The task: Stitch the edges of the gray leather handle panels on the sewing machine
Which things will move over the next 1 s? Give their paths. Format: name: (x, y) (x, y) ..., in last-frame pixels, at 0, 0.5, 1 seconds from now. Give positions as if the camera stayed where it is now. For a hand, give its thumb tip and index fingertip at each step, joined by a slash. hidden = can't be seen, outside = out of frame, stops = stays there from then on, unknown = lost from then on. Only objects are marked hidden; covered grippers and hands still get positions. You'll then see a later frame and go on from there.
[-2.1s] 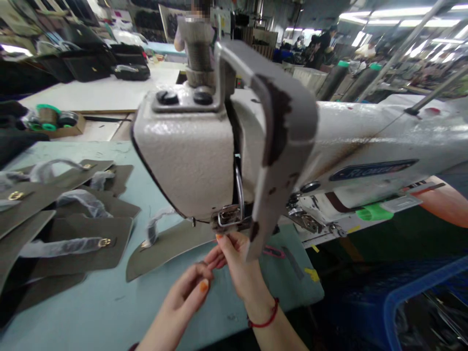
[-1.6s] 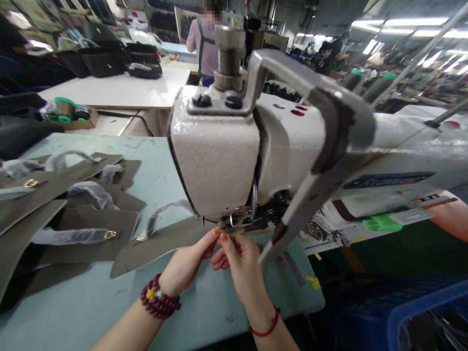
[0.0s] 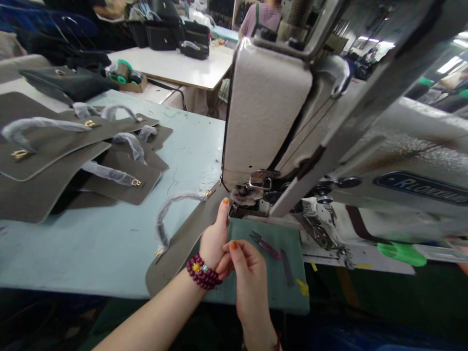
left hand: (226, 204)/(231, 230) (228, 214)/(233, 232) (223, 187)/(225, 186)
right hand: (233, 240)/(222, 254) (236, 237)/(227, 250) (223, 212)/(215, 215)

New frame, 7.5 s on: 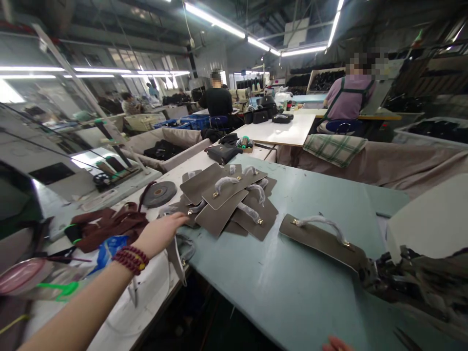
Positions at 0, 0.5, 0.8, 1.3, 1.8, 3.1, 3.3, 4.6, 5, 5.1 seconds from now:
gray leather panel with wrapped handle: (174, 255) (222, 275) outside outside (315, 313) (317, 334) (320, 339) outside outside outside
left hand: (177, 226)/(192, 221) (224, 247)/(220, 254) (317, 308)/(311, 315) (307, 337)/(297, 323) outside/(335, 326) outside/(334, 341) outside unknown

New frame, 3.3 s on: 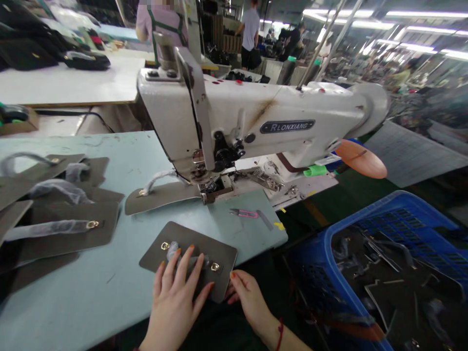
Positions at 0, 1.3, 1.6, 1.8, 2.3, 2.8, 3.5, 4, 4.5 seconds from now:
gray leather panel with wrapped handle: (189, 260) (213, 293) (212, 315) outside (195, 327) (188, 316) (187, 318) (195, 318) (187, 305)
right hand: (231, 270)/(223, 283) (213, 327)/(220, 332) outside outside (220, 316)/(208, 293) (213, 283)/(203, 276) (201, 286)/(196, 298) (208, 282)/(197, 290) (189, 286)/(178, 282)

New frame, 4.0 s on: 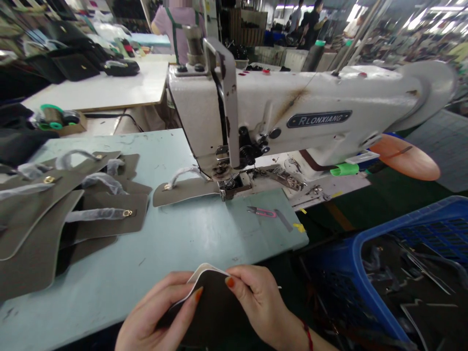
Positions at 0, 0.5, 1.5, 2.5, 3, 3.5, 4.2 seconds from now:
gray leather panel with wrapped handle: (216, 312) (209, 299) (207, 288) (214, 286) (157, 269) (197, 256) (196, 181)
left hand: (193, 297)/(198, 293) (201, 297)/(209, 297) (203, 288)/(204, 300) (205, 287)/(212, 301) (164, 316)/(175, 298) (192, 290)/(204, 274) (211, 190)/(214, 195)
right hand: (228, 279)/(217, 285) (211, 281)/(200, 276) (222, 272)/(213, 281) (219, 270)/(218, 285) (231, 252)/(225, 244) (212, 276)/(215, 290) (217, 202)/(216, 218)

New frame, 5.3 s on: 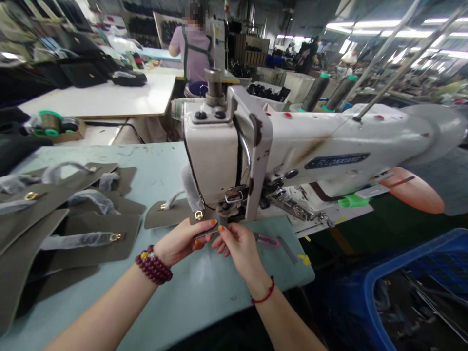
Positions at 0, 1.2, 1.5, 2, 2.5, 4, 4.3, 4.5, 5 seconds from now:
gray leather panel with wrapped handle: (170, 214) (170, 214) (170, 214) (170, 214) (170, 214) hidden (169, 116) (169, 116) hidden
gray leather panel with wrapped handle: (204, 210) (190, 201) (181, 191) (164, 218) (168, 241) (194, 239) (194, 239) (196, 237) (157, 251)
pink thread snips: (267, 240) (267, 240) (267, 240) (267, 240) hidden (261, 253) (268, 256) (273, 258) (273, 258)
left hand: (216, 222)/(209, 232) (215, 216)/(207, 227) (217, 219)/(208, 228) (217, 220)/(221, 233) (224, 226)/(232, 238) unknown
right hand: (221, 225)/(217, 239) (220, 225)/(211, 236) (224, 229)/(215, 238) (234, 231)/(227, 238) (254, 235)/(248, 235) (261, 256)/(258, 265) (256, 244)/(253, 236) (236, 238)/(229, 233) (224, 230)/(213, 238)

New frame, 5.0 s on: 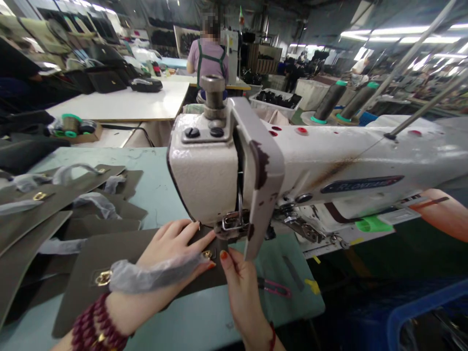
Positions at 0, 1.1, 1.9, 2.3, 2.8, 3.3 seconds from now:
gray leather panel with wrapped handle: (146, 273) (161, 260) (160, 261) (154, 261) (162, 248) (183, 243)
left hand: (207, 258)/(215, 234) (207, 244)/(203, 244) (213, 245)/(207, 240) (213, 239)/(209, 244) unknown
right hand: (223, 251)/(211, 258) (231, 247)/(218, 261) (224, 251)/(213, 265) (224, 250)/(213, 260) (223, 238)/(212, 256) (222, 233)/(216, 257)

